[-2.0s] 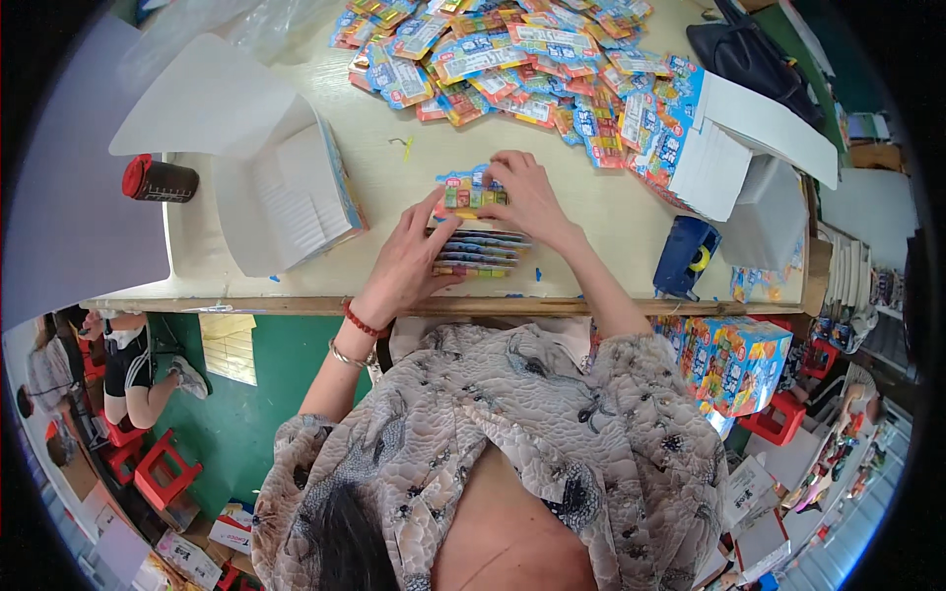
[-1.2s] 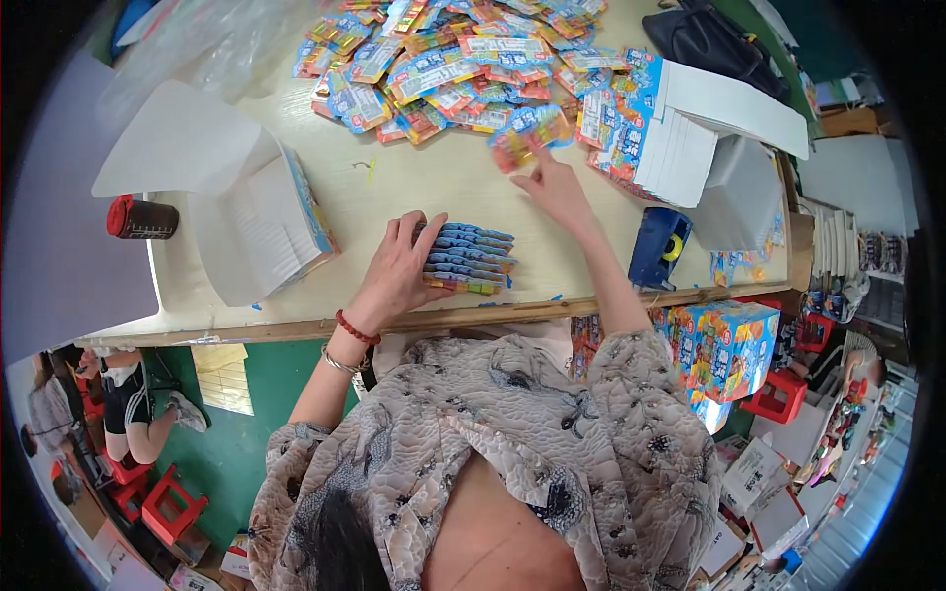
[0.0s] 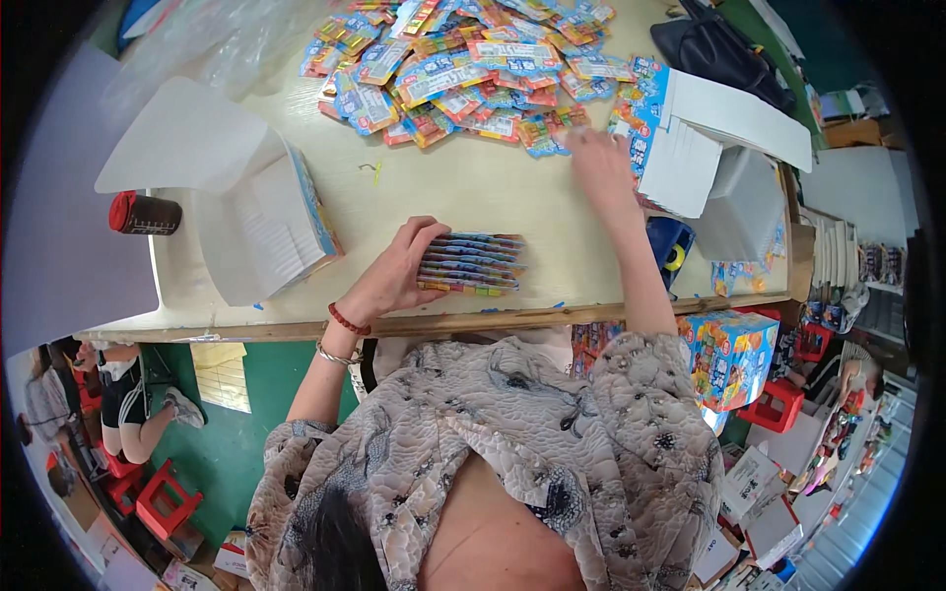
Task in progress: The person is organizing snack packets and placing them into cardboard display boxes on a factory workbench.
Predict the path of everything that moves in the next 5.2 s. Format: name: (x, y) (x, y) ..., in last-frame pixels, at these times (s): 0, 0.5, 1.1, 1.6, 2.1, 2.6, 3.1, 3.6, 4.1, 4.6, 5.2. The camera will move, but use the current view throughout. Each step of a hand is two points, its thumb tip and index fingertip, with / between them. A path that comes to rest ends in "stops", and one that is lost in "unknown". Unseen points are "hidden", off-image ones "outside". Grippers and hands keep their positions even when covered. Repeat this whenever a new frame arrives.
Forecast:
stack of colorful snack packets: (470, 262) (467, 258) (464, 253) (493, 268) (489, 241) (473, 232) (470, 235) (465, 241) (433, 261) (205, 260) (242, 251)
left hand: (441, 294)/(449, 228) (442, 296)/(439, 212) (444, 297)/(415, 202) (472, 307)/(429, 199) (464, 288)/(408, 185) (444, 278)/(402, 181) (442, 281)/(400, 182) (441, 281)/(404, 184) (442, 287)/(414, 213) (253, 280)/(189, 220) (296, 269)/(244, 209)
right hand: (577, 162)/(569, 145) (477, 115)/(480, 91) (496, 206)/(485, 201) (532, 214)/(498, 232) (549, 252)/(536, 204) (527, 223)/(516, 194) (510, 231)/(509, 203) (517, 235)/(514, 200) (488, 289)/(505, 196) (285, 252)/(258, 157) (328, 230)/(328, 223)

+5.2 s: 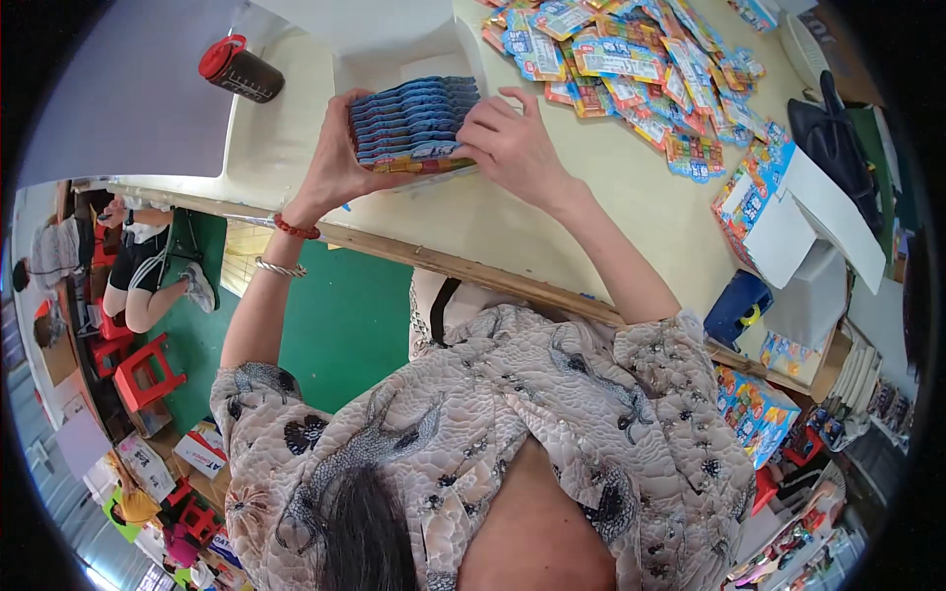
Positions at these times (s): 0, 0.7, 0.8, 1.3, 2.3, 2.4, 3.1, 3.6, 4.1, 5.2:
stack of colorful snack packets: (414, 126) (427, 141) (428, 142) (426, 136) (450, 149) (450, 148) (374, 178) stops
open cardboard display box: (406, 96) (417, 105) (418, 103) (417, 104) (425, 109) (424, 106) (374, 96) stops
pile of loose snack packets: (628, 71) (628, 71) (628, 71) (628, 71) (628, 71) (628, 71) (628, 71) (602, 79) (608, 100) (607, 106)
left hand: (409, 179)/(373, 96) (421, 170)/(405, 112) (429, 165)/(407, 109) (431, 158)/(433, 97) (426, 195)/(442, 100) (424, 192)/(439, 103) (499, 190)/(503, 88) outside (588, 29)/(555, 3) (584, 68)/(557, 33)
right hand: (462, 152)/(468, 144) (480, 152)/(479, 156) (480, 153)/(482, 157) (474, 150)/(474, 151) (483, 123)/(512, 85) (472, 127)/(494, 92) (654, 62)/(652, 48) outside (638, 32)/(626, 12) (597, 4)/outside

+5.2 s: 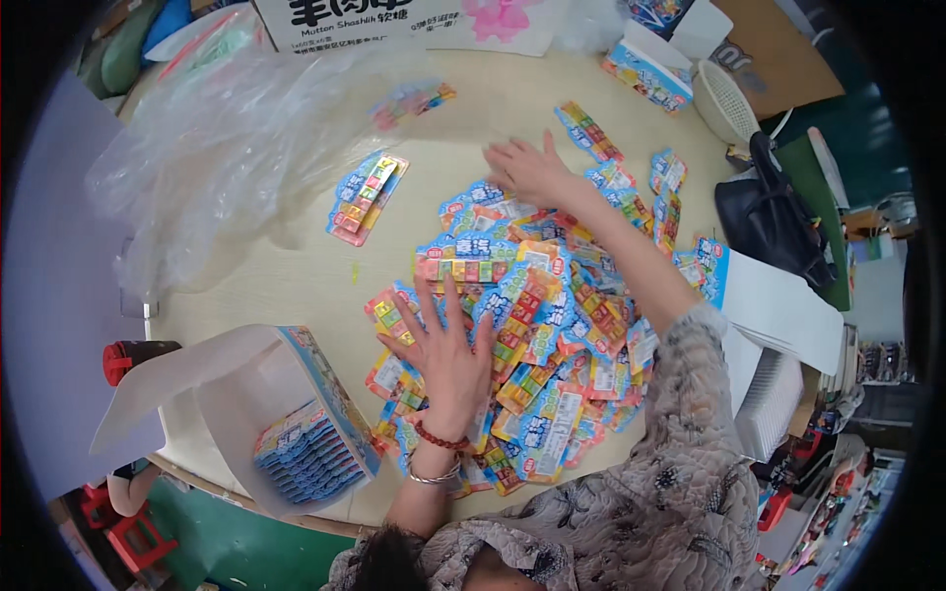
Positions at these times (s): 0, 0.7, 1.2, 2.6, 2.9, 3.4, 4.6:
pile of loose snack packets: (517, 340) (520, 337) (538, 324) (556, 440) (535, 470) stops
shiny yellow and blue snack packet: (367, 197) (370, 195) (404, 202) (381, 358) stops
blue and orange snack packet: (414, 105) (454, 161) (504, 186) hidden hidden hidden hidden
left hand: (482, 319)/(445, 279) (415, 230)/(371, 208) (448, 233)/(411, 215) (459, 467)/(447, 439) (490, 398)/(448, 351) (461, 364)/(410, 334) (453, 519)/(458, 496)
right hand: (491, 176)/(489, 154) (463, 167)/(463, 156) (668, 145)/(682, 142) (521, 469)/(568, 434) (597, 451)/(615, 424) (561, 364)/(573, 343) (532, 485)/(532, 471)

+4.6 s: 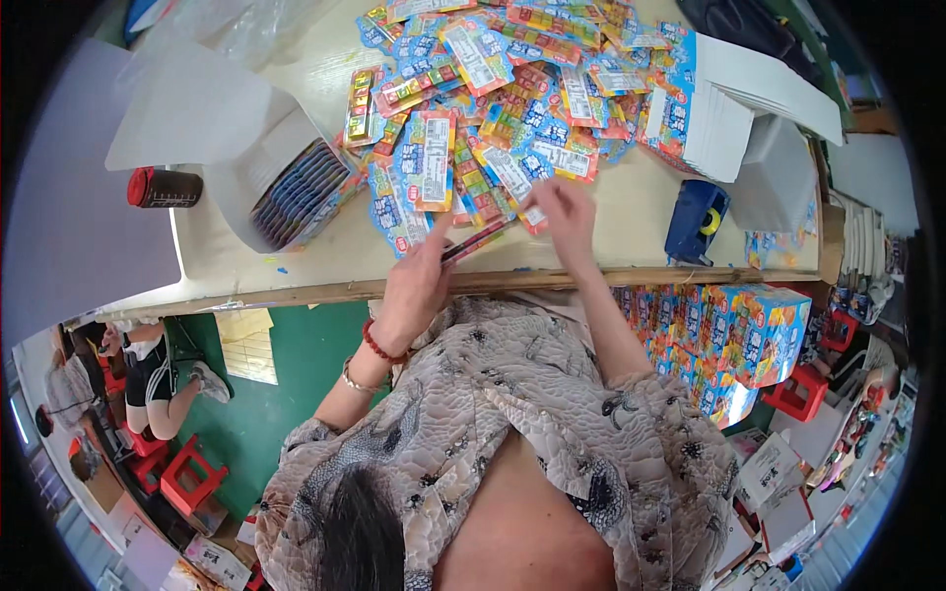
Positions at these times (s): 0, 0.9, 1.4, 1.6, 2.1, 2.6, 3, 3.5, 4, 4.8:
stack of colorful snack packets: (476, 241) (370, 249) (436, 259) (459, 252) (473, 262) (477, 265) (464, 264) (476, 249) (436, 233) (466, 250)
snack packet with white label: (517, 180) (517, 180) (517, 180) (517, 180) (517, 198) (456, 188) (443, 229) hidden hidden hidden
left hand: (447, 270)/(446, 228) (376, 282)/(351, 272) (410, 268)/(402, 245) (441, 256)/(439, 214) (431, 276)/(442, 243) (417, 278)/(439, 248) (432, 271)/(411, 219) (432, 274)/(444, 227) (429, 277)/(420, 227) (429, 269)/(452, 207)
right hand: (523, 196)/(523, 189) (418, 235)/(407, 184) (481, 240)/(458, 222) (495, 244)/(485, 224) (544, 219)/(542, 190) (501, 186)/(457, 174) (470, 229)/(462, 217) (461, 166)/(434, 148) (482, 233)/(469, 211) (477, 200)/(448, 186)

